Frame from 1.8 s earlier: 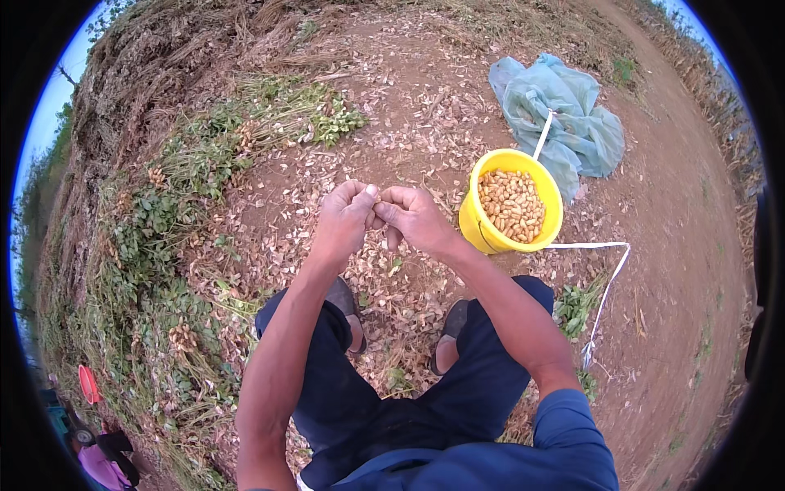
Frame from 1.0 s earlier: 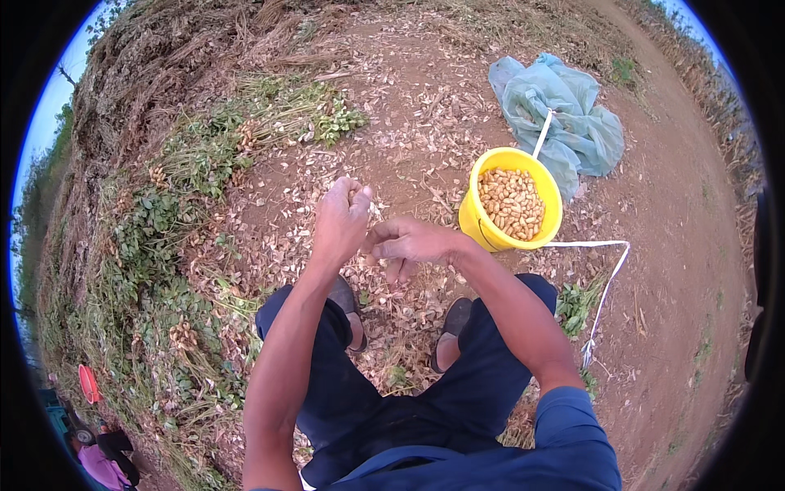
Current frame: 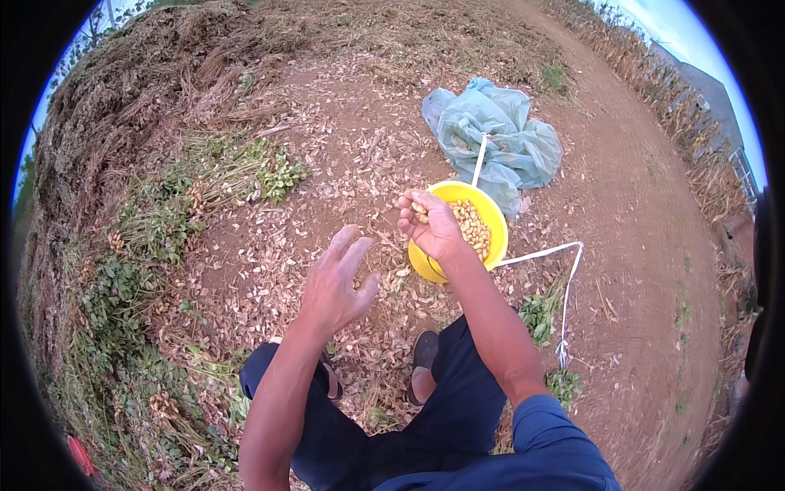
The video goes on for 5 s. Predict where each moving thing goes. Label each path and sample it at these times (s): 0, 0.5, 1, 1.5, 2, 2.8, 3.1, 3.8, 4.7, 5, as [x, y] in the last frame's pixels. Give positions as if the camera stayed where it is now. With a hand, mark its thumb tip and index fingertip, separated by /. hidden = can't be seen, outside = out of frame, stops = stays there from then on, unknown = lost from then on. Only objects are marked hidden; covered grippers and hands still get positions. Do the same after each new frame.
yellow bucket of peanuts: [466, 231] [466, 231] [449, 235] [433, 234] [429, 236] [438, 237] [441, 238] [447, 237] [456, 234] [456, 234]
handful of peanuts: [420, 211] [442, 224] hidden hidden hidden hidden hidden hidden hidden hidden
leafy green peanut stalk: [216, 367] [216, 367] [216, 367] [216, 367] [216, 367] [217, 359] [219, 370] [216, 413] stops
single peanut pod: hidden hidden hidden hidden hidden hidden hidden hidden [274, 389] [277, 367]
left hand: [375, 276]/[370, 240] [358, 314]/[355, 304] [292, 294]/[290, 279] [313, 328]/[312, 321] [316, 311]/[316, 305] [265, 378]/[262, 377] [255, 397]/[255, 400] [282, 423]/[279, 425] [274, 386]/[279, 395] [270, 367]/[279, 374]
right hand: [418, 195]/[411, 196] [432, 225]/[446, 223] [428, 253]/[437, 247] [433, 251]/[442, 246] [436, 250]/[444, 243] [438, 248]/[449, 243] [439, 248]/[450, 242] [434, 248]/[445, 243] [379, 269]/[375, 261] [284, 371]/[269, 347]

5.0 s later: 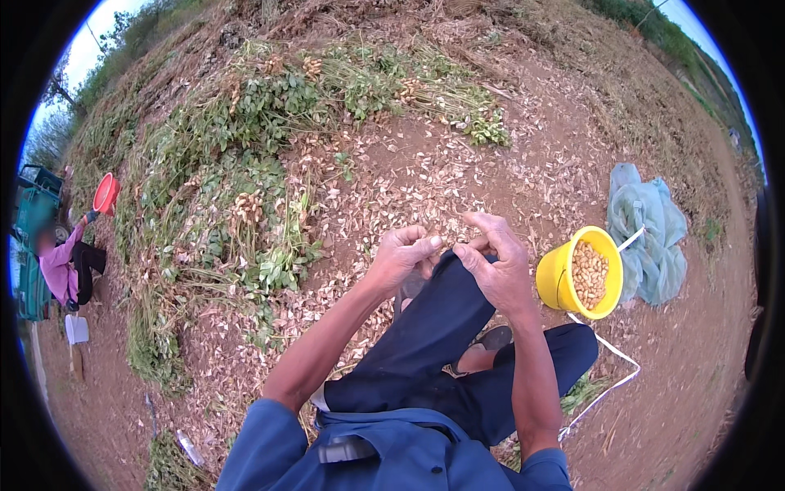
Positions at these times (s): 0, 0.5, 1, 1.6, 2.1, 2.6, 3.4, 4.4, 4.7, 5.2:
yellow bucket of peanuts: [583, 273] [583, 273] [583, 273] [583, 273] [583, 273] [583, 273] [583, 273] [583, 273] [579, 283] [612, 246]
single peanut pod: [439, 242] [478, 252] [611, 245] hidden hidden hidden hidden hidden hidden hidden
left hand: [435, 237]/[433, 248] [466, 243]/[464, 257] [410, 263]/[406, 259] [468, 269]/[458, 244] [508, 302]/[515, 267] [490, 296]/[502, 259] [479, 286]/[490, 251] [515, 263]/[517, 250] [516, 260]/[520, 248] [496, 272]/[495, 262]
right hand: [466, 244]/[472, 218] [474, 260]/[476, 243] [607, 246]/[617, 235] [568, 288]/[572, 281] [592, 281]/[591, 280] [586, 304]/[594, 301] [595, 341]/[589, 335] [581, 315]/[572, 305] [573, 337]/[567, 334] [625, 301]/[623, 298]

